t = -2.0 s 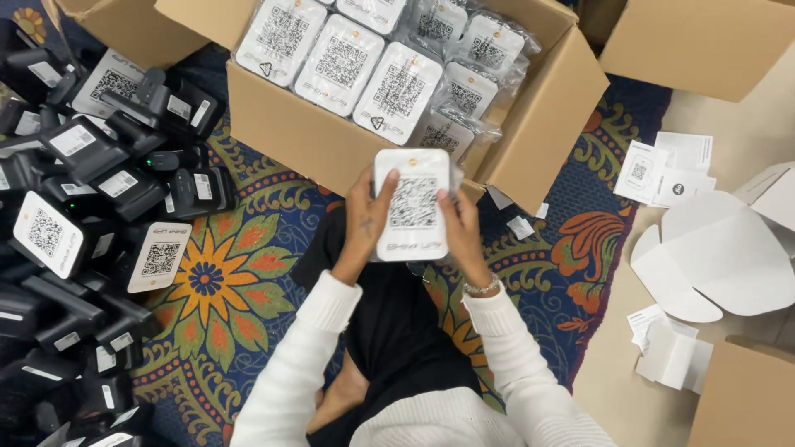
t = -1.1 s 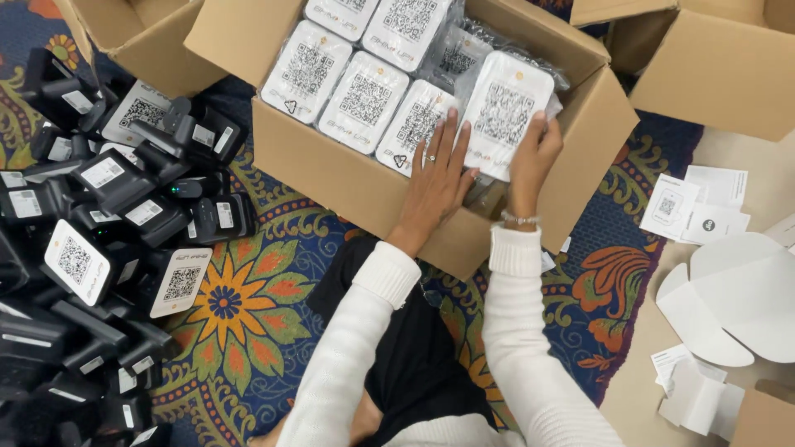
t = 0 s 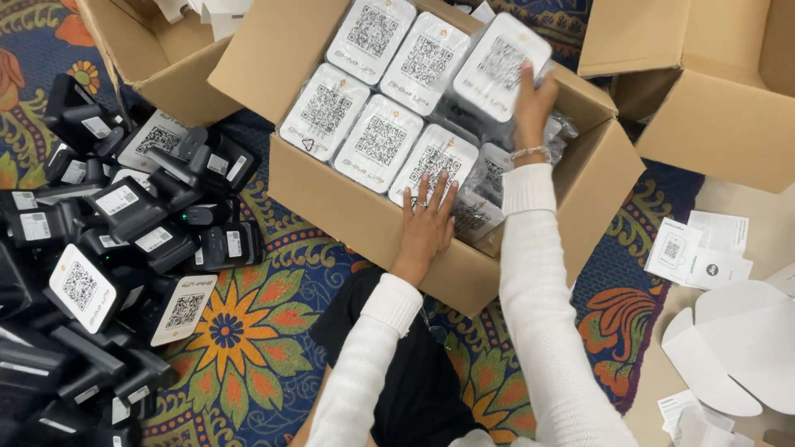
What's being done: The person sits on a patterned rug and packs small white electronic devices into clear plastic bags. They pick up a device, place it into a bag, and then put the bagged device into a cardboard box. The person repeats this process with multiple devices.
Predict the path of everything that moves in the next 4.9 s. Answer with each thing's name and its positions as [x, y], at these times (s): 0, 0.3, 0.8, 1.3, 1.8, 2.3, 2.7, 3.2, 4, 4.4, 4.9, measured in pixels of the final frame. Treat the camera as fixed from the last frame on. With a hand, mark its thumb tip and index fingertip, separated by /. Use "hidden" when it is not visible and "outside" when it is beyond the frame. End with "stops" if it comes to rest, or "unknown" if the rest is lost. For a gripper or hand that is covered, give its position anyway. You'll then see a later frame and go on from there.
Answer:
white QR-code device in a clear bag: [501, 67] [484, 81] [476, 93] [490, 99] [508, 109] stops
white QR-code device with black base: hidden hidden hidden hidden hidden outside outside outside [261, 435] [257, 425] [257, 425]
left hand: [452, 219]/[455, 181] [450, 219]/[452, 181] [449, 220]/[451, 182] [448, 224]/[420, 182] [361, 345]/[333, 320] outside outside outside outside outside outside
right hand: [528, 61]/[528, 69] [503, 76]/[513, 78] [495, 86]/[505, 93] [443, 114]/[452, 83] [414, 181]/[442, 155] [306, 380]/[299, 352] outside/[285, 430] [235, 440]/outside outside/[232, 417] outside outside

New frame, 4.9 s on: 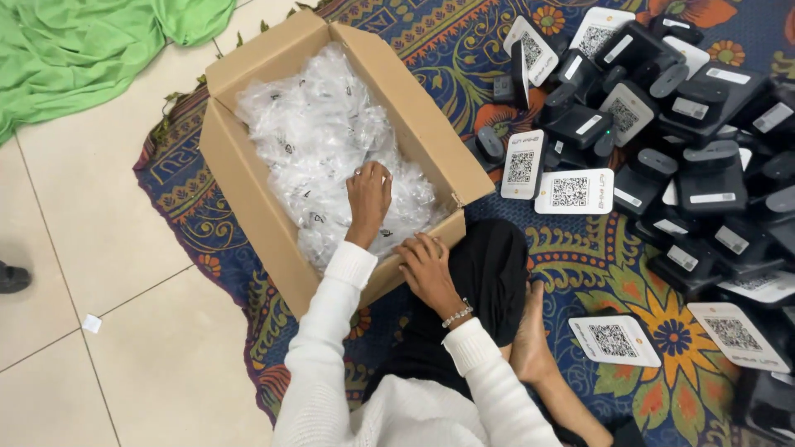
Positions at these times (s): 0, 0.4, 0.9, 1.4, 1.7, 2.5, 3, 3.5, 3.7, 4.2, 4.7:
clear plastic bag: [379, 168] [418, 148] [565, 279] [677, 408] [700, 443] [607, 415] [618, 440] [623, 446] [618, 441] [648, 429] [651, 386]
left hand: [390, 179]/[385, 173] [429, 188]/[430, 182] [542, 266]/[556, 270] [656, 356]/[666, 328] [666, 379]/[688, 370] [699, 369]/[718, 350] [683, 372]/[688, 363] [668, 399]/[669, 394] [637, 378]/[636, 375] [740, 407]/[721, 395] [705, 291]/[696, 290]
right hand: [401, 268]/[396, 248] [408, 268]/[406, 245] [610, 317]/[603, 297] outside outside outside outside outside outside [751, 440]/[756, 429] outside

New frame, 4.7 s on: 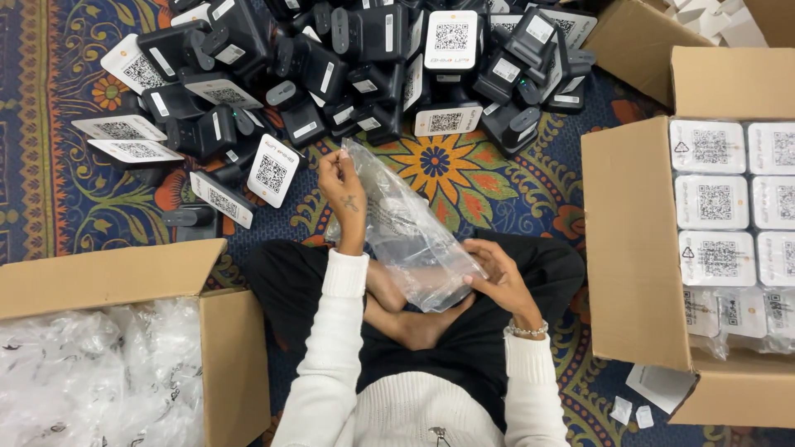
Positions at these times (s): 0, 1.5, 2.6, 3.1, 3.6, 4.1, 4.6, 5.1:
clear plastic bag: [405, 233] [392, 246] [431, 241] [414, 249] [407, 246] [402, 245] [396, 260] [418, 229]
left hand: [346, 153]/[348, 156] [355, 179]/[350, 176] [360, 200]/[358, 196] [367, 240]/[368, 228] [360, 241]/[363, 228] [353, 240]/[357, 226] [346, 244]/[327, 229] [352, 197]/[352, 200]
right hand: [464, 278]/[468, 240] [467, 275]/[436, 258] [505, 208]/[509, 207] [463, 234]/[464, 230] [453, 262]/[445, 257] [447, 249]/[446, 246] [462, 267]/[455, 269] [504, 224]/[477, 220]

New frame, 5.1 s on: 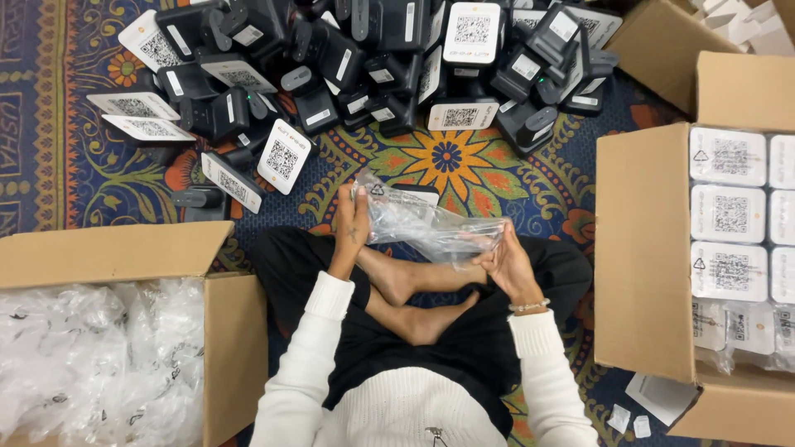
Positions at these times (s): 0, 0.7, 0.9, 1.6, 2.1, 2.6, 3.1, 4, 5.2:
white QR-code device with black base: [414, 204] [414, 204] [414, 204] [414, 204] [414, 204] [414, 204] [414, 204] [414, 204] [457, 238]
clear plastic bag: [425, 225] [367, 271] [363, 264] [383, 244] [386, 256] [388, 252] [385, 248] [340, 220] [327, 219]
left hand: [359, 189]/[359, 192] [312, 239]/[310, 233] [294, 245]/[290, 231] [325, 241]/[325, 233] [324, 219]/[325, 216] [314, 219]/[315, 223] [318, 221]/[312, 220] [391, 240]/[387, 222] [397, 224]/[399, 178]
right hand: [512, 224]/[486, 219] [437, 284]/[434, 289] [444, 265]/[438, 268] [456, 245]/[462, 216] [451, 254]/[449, 223] [460, 241]/[472, 221] [456, 230]/[456, 223] [418, 202]/[420, 195] [484, 215]/[465, 213]

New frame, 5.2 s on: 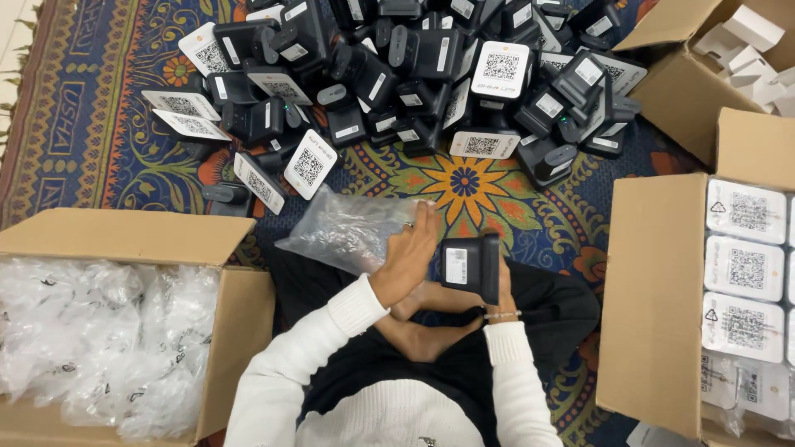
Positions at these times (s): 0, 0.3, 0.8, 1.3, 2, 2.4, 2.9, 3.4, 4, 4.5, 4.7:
white QR-code device with black base: [471, 266] [458, 260] [422, 262] [430, 233] [441, 233] [440, 237] [440, 237] [440, 239] [426, 236] [424, 240] [421, 242]
clear plastic bag: [348, 232] [367, 251] [405, 250] [428, 244] [441, 239] [439, 246] [440, 238] [439, 240] [427, 240] [425, 240] [421, 243]
left hand: [414, 244]/[422, 201] [422, 273]/[437, 226] [453, 331]/[474, 283] [453, 301]/[465, 284] [424, 272]/[431, 254] [394, 257]/[396, 250] [398, 252]/[398, 241] [408, 241]/[407, 237] [396, 253]/[415, 226] [415, 251]/[400, 247] [415, 263]/[399, 251]
right hand: [500, 246]/[481, 242] [477, 248]/[463, 244] [456, 282]/[463, 267] [422, 259]/[430, 240] [440, 259]/[468, 229] [470, 286]/[473, 255] [473, 261]/[482, 251] [472, 253]/[486, 229] [445, 268]/[444, 236] [432, 258]/[446, 258] [439, 263]/[459, 255]

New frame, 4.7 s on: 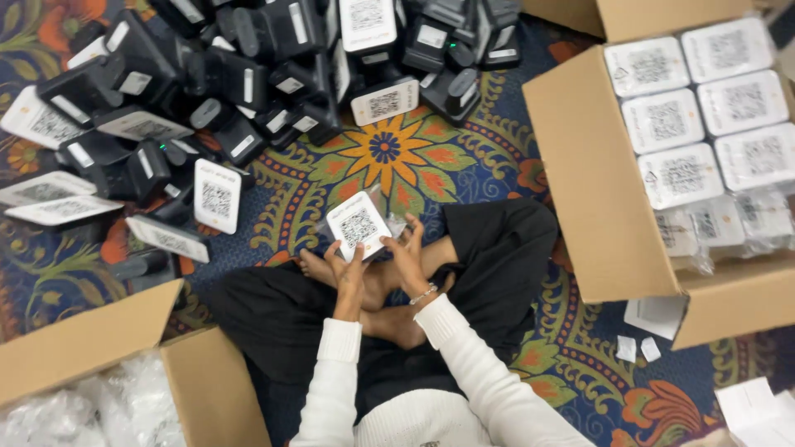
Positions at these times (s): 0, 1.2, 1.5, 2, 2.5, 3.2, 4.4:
white QR-code device with black base: [359, 226] [723, 245] [699, 243] [704, 238] [714, 242] hidden hidden
clear plastic bag: [360, 226] [723, 245] [699, 243] [704, 238] [714, 242] hidden hidden
white QR-code device with black base: [168, 238] [168, 238] [168, 238] [168, 238] [168, 238] [168, 238] [245, 199]
left hand: [365, 247]/[346, 243] [547, 292]/[554, 281] [547, 293]/[554, 282] [550, 294]/[557, 285] [550, 299]/[556, 289] [330, 234]/[332, 221] [223, 226]/[213, 200]
right hand: [383, 239]/[399, 223] [782, 236]/[766, 240] [749, 232]/[736, 237] [724, 215]/[757, 221] [687, 206]/[739, 207] [448, 208]/[470, 190] [368, 183]/[351, 186]

